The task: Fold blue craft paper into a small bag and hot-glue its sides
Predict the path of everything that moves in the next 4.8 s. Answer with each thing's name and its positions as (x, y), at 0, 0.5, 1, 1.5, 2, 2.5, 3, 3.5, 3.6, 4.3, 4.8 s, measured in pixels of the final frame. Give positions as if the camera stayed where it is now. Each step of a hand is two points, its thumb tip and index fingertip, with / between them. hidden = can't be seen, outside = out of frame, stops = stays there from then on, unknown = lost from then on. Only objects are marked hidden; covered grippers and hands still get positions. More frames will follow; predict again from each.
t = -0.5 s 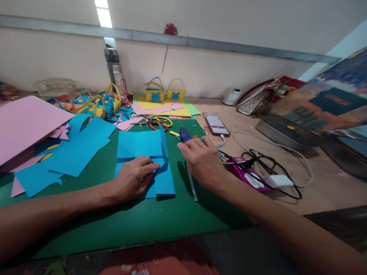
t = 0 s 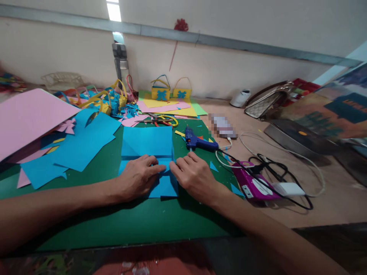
folded blue craft paper: (149, 153) (149, 153) (151, 152) (151, 153) (151, 154) (151, 157) (151, 156) (153, 157) (152, 157) (154, 158) (151, 154)
left hand: (158, 171)/(164, 170) (155, 171)/(165, 171) (156, 173)/(165, 174) (155, 172)/(162, 176) (157, 174)/(156, 175) (157, 187)/(148, 189) (158, 190)/(154, 189) (159, 193)/(155, 190) (159, 195)/(155, 191) (161, 198)/(156, 191) (165, 175)/(167, 171)
right hand: (176, 166)/(173, 166) (175, 171)/(172, 169) (176, 172)/(171, 167) (179, 174)/(171, 166) (178, 174)/(172, 169) (178, 175)/(174, 170) (177, 177)/(168, 168) (182, 178)/(172, 169) (182, 178)/(171, 168) (182, 178)/(171, 168) (182, 190)/(168, 179)

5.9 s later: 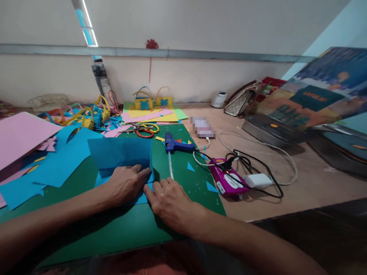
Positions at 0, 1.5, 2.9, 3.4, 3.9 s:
blue hot glue gun: (173, 144) (170, 142) (145, 196) (131, 194) (134, 189)
folded blue craft paper: (126, 162) (124, 153) (125, 152) (126, 151) (129, 152)
yellow paper strip: (160, 139) (160, 137) (125, 187) (115, 187) (117, 179)
left hand: (142, 178)/(142, 179) (131, 168)/(135, 167) (136, 163)/(140, 167) (136, 162)/(140, 165) (136, 162)/(141, 164)
right hand: (155, 197)/(150, 194) (183, 147)/(175, 137) (160, 205)/(143, 186) (151, 202)/(135, 180) (153, 195)/(135, 171)

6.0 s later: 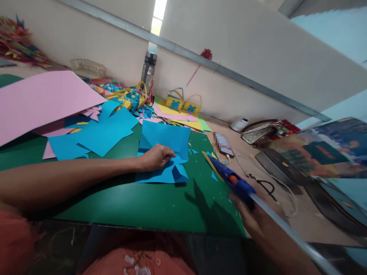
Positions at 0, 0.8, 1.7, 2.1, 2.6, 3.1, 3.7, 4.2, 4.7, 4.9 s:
left hand: (170, 158)/(176, 159) (173, 160)/(177, 164) (168, 162)/(172, 167) (169, 161)/(173, 166) (171, 161)/(174, 167) (177, 175)/(179, 167) (174, 179)/(180, 168) (170, 183)/(176, 177) (170, 184)/(173, 181) (170, 184)/(173, 180)

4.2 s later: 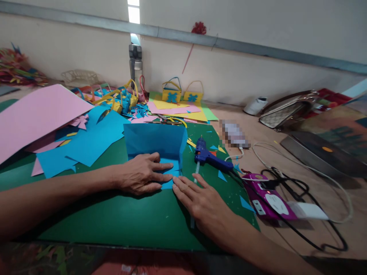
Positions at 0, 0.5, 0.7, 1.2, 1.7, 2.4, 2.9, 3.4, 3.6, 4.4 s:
blue hot glue gun: (205, 154) (205, 154) (205, 154) (205, 154) (205, 154) (205, 154) (205, 154) (205, 154) (205, 154) (215, 145)
folded blue craft paper: (156, 152) (156, 151) (155, 151) (157, 151) (155, 153) (154, 156) (154, 157) (153, 156) (153, 155) (139, 146)
yellow paper strip: (192, 144) (192, 144) (192, 144) (192, 144) (192, 144) (192, 144) (192, 144) (192, 144) (192, 144) (201, 131)
left hand: (162, 188)/(172, 180) (161, 190)/(168, 185) (162, 190)/(168, 185) (159, 191)/(168, 180) (162, 196)/(172, 176) (160, 198)/(166, 189) (155, 202)/(161, 197) (154, 199)/(164, 196) (153, 199)/(163, 195) (148, 179)/(154, 177)
right hand: (189, 202)/(171, 189) (184, 185)/(175, 177) (189, 178)/(174, 166) (186, 179)/(177, 167) (186, 189)/(176, 175) (179, 200)/(171, 186) (180, 210)/(169, 197) (186, 216)/(178, 205) (189, 216)/(182, 210) (231, 159)/(221, 142)

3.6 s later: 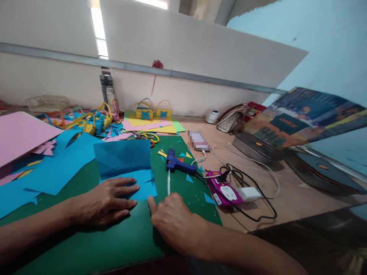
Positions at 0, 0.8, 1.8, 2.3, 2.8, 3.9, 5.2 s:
blue hot glue gun: (174, 161) (179, 151) (205, 144) (221, 144) (243, 144) (237, 143) (231, 145)
folded blue craft paper: (126, 169) (111, 162) (111, 156) stops
yellow paper strip: (162, 154) (166, 141) (163, 144) (191, 155) hidden hidden hidden
left hand: (127, 211)/(137, 205) (120, 192)/(127, 189) (152, 145)/(158, 144) (190, 158)/(190, 152) (183, 163)/(179, 162) (203, 183)/(208, 173) (184, 155)/(177, 144)
right hand: (160, 219)/(155, 216) (190, 161)/(182, 148) (201, 157)/(197, 153) unknown

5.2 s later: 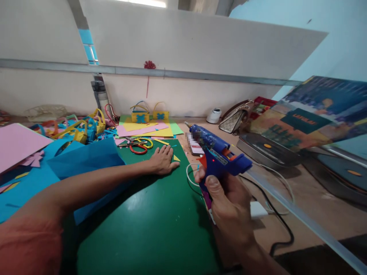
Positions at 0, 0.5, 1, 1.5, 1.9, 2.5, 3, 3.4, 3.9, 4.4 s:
blue hot glue gun: (217, 155) (207, 152) (174, 158) (172, 161) stops
folded blue craft paper: (89, 164) (89, 164) (89, 164) (90, 170) (94, 171) (95, 172) (102, 172) (114, 167) (108, 168) (110, 173)
left hand: (178, 160)/(171, 148) (173, 162)/(171, 151) (144, 190)/(141, 188) (98, 207)/(104, 207) (88, 198)/(92, 199) (85, 202)/(97, 194) (74, 185)/(93, 181) (85, 185)/(98, 181) (93, 193)/(99, 192) (102, 202)/(113, 195)
right hand: (205, 171)/(199, 174) (201, 167)/(197, 169) (191, 172)/(182, 154) (184, 160)/(180, 154) (144, 183)/(136, 177) (138, 178)/(140, 179) (132, 188)/(131, 188) (123, 196)/(123, 189) (114, 210)/(118, 193) (124, 207)/(125, 205)

